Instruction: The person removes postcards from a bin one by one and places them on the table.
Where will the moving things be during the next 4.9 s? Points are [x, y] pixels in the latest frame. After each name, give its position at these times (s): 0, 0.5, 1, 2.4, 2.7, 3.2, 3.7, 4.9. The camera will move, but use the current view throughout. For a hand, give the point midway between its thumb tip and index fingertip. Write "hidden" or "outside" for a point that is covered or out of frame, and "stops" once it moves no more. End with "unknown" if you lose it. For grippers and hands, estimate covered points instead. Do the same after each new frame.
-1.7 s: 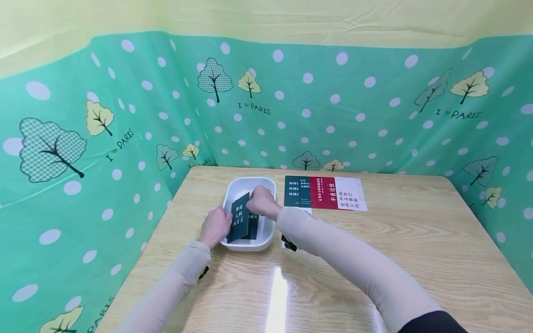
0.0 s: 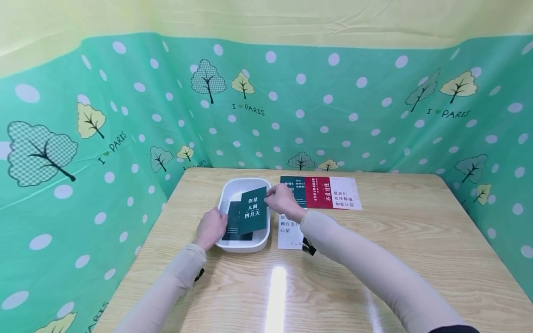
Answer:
dark green postcard with large white text (你是人间四月天): [253, 210] [257, 207] [267, 206] [295, 219] [299, 223] [307, 226] [308, 228] [309, 230]
right hand: [263, 198] [269, 196] [278, 195] [308, 209] [312, 212] [320, 216] [321, 218] [321, 221]

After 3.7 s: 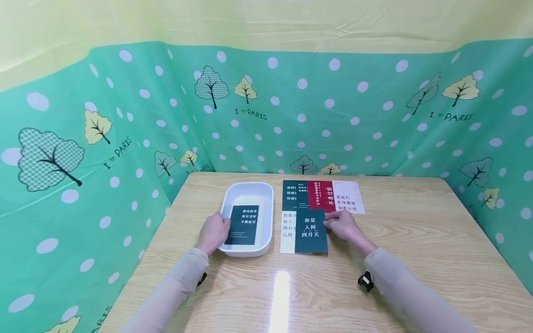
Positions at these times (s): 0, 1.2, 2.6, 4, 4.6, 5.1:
right hand: [324, 221] [324, 224] [322, 242] [319, 259] stops

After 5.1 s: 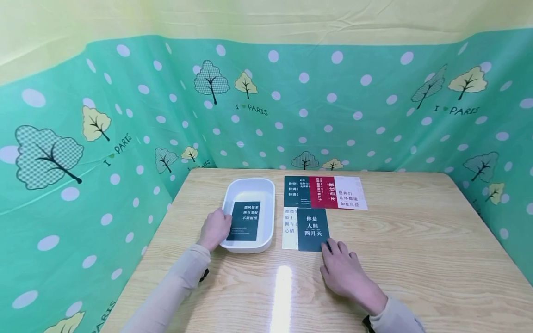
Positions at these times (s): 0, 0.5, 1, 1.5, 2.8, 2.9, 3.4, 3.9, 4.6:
right hand: [319, 257] [316, 256] [317, 257] [317, 257] [323, 244] [326, 239] [327, 209] [310, 193] [259, 185]

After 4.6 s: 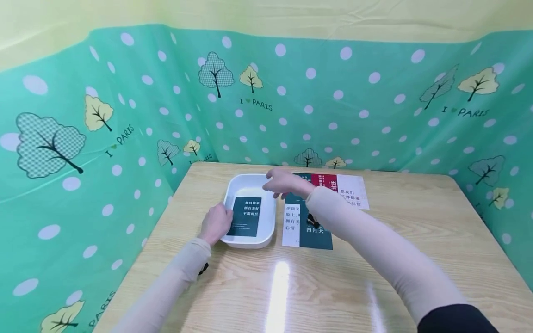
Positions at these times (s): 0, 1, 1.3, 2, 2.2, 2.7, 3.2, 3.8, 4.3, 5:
right hand: [261, 182] [247, 204] [249, 201] [247, 206] [246, 206] [247, 206] [249, 211] [251, 209] [251, 208] [256, 203]

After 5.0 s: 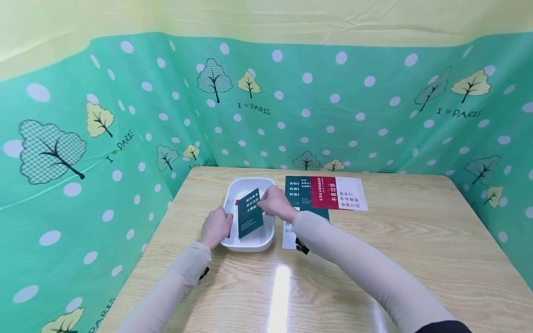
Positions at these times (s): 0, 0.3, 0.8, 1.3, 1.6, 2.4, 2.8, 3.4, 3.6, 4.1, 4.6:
dark green postcard with three lines of small white text: [250, 214] [250, 212] [254, 212] [261, 208] [268, 208] [284, 209] [289, 209] [298, 212] [301, 213] [313, 215] [319, 221]
right hand: [256, 206] [256, 205] [261, 205] [271, 202] [278, 201] [294, 204] [300, 204] [309, 206] [314, 207] [325, 210] [333, 216]

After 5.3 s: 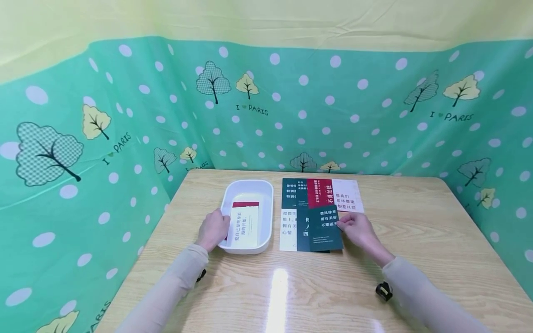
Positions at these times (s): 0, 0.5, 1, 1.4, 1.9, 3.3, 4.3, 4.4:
right hand: [337, 225] [340, 230] [339, 231] [340, 231] [340, 232] [333, 235] [337, 233] [336, 232]

